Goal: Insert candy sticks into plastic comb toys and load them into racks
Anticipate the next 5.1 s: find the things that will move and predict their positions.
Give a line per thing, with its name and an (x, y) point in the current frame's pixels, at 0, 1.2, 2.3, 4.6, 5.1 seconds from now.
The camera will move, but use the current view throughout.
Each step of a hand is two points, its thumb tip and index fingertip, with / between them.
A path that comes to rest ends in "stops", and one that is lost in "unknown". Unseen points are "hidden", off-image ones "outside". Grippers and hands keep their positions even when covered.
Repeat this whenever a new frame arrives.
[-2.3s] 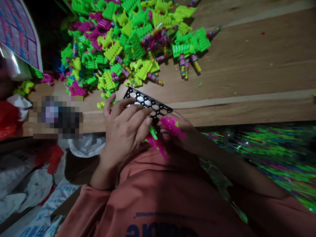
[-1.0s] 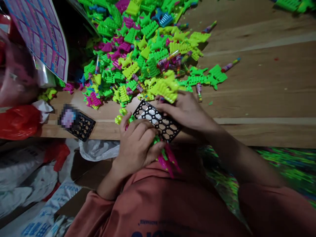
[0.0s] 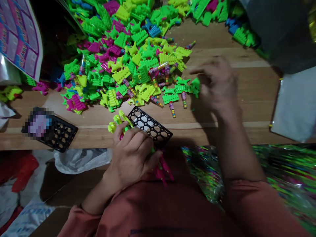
yellow comb toy with candy stick: (146, 92) (146, 92) (146, 92) (155, 105) (168, 140)
left hand: (157, 147)/(152, 148) (160, 152)/(160, 130) (148, 144)/(159, 121) (151, 142)/(154, 141) (151, 142)/(155, 140)
right hand: (191, 81)/(180, 78) (138, 124)/(133, 127) unknown

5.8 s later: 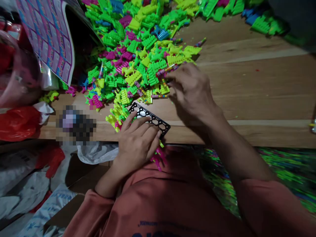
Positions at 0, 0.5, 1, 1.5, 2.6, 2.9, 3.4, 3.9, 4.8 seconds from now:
black perforated rack: (150, 120) (149, 119) (148, 118) (146, 118) (146, 118) (143, 119) (141, 119) (143, 115) (142, 118)
green comb toy with candy stick: (155, 74) (168, 101) hidden hidden hidden hidden hidden hidden hidden
yellow comb toy with candy stick: hidden hidden hidden hidden (175, 82) (142, 101) hidden hidden hidden
yellow comb toy with candy stick: hidden hidden hidden hidden (130, 76) (130, 76) (130, 76) (133, 86) hidden
left hand: (160, 132)/(159, 133) (158, 131)/(161, 127) (158, 131)/(164, 125) (166, 139)/(167, 139) (127, 108)/(128, 97) (128, 109)/(125, 91) (129, 110)/(129, 93) (127, 103)/(131, 99) (136, 108)/(136, 94)
right hand: (167, 85)/(161, 84) (167, 116)/(171, 114) unknown

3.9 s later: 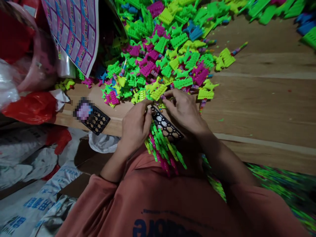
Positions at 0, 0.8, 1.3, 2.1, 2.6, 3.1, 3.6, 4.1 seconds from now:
green comb toy with candy stick: (183, 82) (183, 82) (183, 82) (183, 82) (175, 90) (173, 122) hidden hidden
left hand: (150, 110)/(153, 105) (159, 115)/(159, 100) (153, 117)/(155, 107) (159, 119)/(161, 106) (158, 122)/(166, 112) (157, 122)/(165, 112) (164, 122)/(168, 112) (166, 127)/(174, 121)
right hand: (163, 100)/(161, 98) (155, 118)/(151, 121) (159, 106)/(161, 107) (157, 124)/(154, 127) (181, 99)/(184, 100) (162, 128)/(162, 128) (161, 126)/(159, 129) (200, 111)/(209, 102)

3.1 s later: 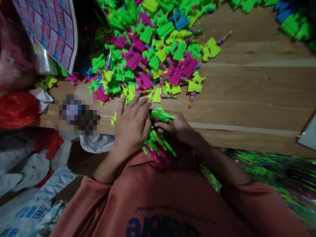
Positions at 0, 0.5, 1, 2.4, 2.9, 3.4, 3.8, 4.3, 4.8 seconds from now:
black perforated rack: (153, 120) (154, 118) (156, 119) (150, 118) (150, 120) (148, 117) (149, 119) (147, 122) (143, 121)
yellow comb toy with candy stick: (172, 88) (172, 88) (172, 88) (167, 86) (176, 121) hidden hidden hidden hidden
pink comb toy with candy stick: (174, 74) (174, 74) (174, 74) (174, 74) (174, 74) (174, 74) (174, 74) (159, 97) (131, 107)
left hand: (146, 116)/(154, 106) (153, 116)/(157, 105) (156, 121)/(163, 114) (163, 129)/(161, 132) (162, 128)/(165, 122) (168, 134)/(171, 123) (173, 149)/(172, 144) (130, 107)/(130, 97) (131, 109)/(130, 88)
right hand: (153, 123)/(153, 123) (152, 121)/(151, 125) (189, 103)/(197, 94) (165, 102)/(160, 99) (166, 127)/(168, 124) (160, 136)/(159, 136) (191, 81)/(187, 80) (151, 107)/(152, 105) (136, 104)/(130, 105)

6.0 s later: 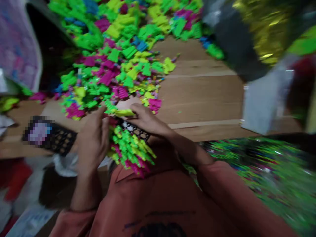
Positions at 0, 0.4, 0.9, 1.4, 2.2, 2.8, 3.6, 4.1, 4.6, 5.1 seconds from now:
yellow comb toy with candy stick: hidden hidden hidden hidden (131, 92) (131, 92) (136, 121) hidden hidden hidden
pink comb toy with candy stick: (155, 105) (155, 105) (155, 105) (155, 105) (155, 105) (155, 105) (155, 105) (152, 110) (151, 111) hidden
left hand: (109, 119)/(107, 106) (108, 123)/(108, 108) (109, 123)/(110, 111) (114, 121)/(120, 112) (113, 123)/(119, 110) (124, 124)/(127, 124) (123, 123)/(124, 115) (136, 130)/(136, 130) (130, 129)/(136, 121) (139, 134)/(143, 123)
right hand: (125, 120)/(127, 118) (125, 122)/(126, 121) (120, 124)/(119, 123) (133, 99)/(133, 95) (127, 125)/(126, 123) (131, 108)/(132, 104) (135, 128)/(129, 127) (144, 110)/(141, 110) (142, 123)/(144, 119) (135, 138)/(132, 138)

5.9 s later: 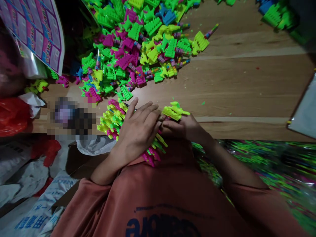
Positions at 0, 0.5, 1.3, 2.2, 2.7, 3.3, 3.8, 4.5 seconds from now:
black perforated rack: (148, 122) (154, 118) (163, 113) (159, 109) (158, 116) stops
clear plastic bag: hidden hidden outside outside (246, 72) (217, 58) outside (157, 81)
left hand: (159, 122)/(164, 114) (170, 132)/(167, 123) (203, 123)/(197, 118) (235, 98)/(220, 91) outside/(265, 36) (244, 14)/(204, 18) (93, 15)/(96, 46) (136, 103)/(139, 95)
right hand: (161, 121)/(160, 118) (159, 133)/(154, 132) outside unknown

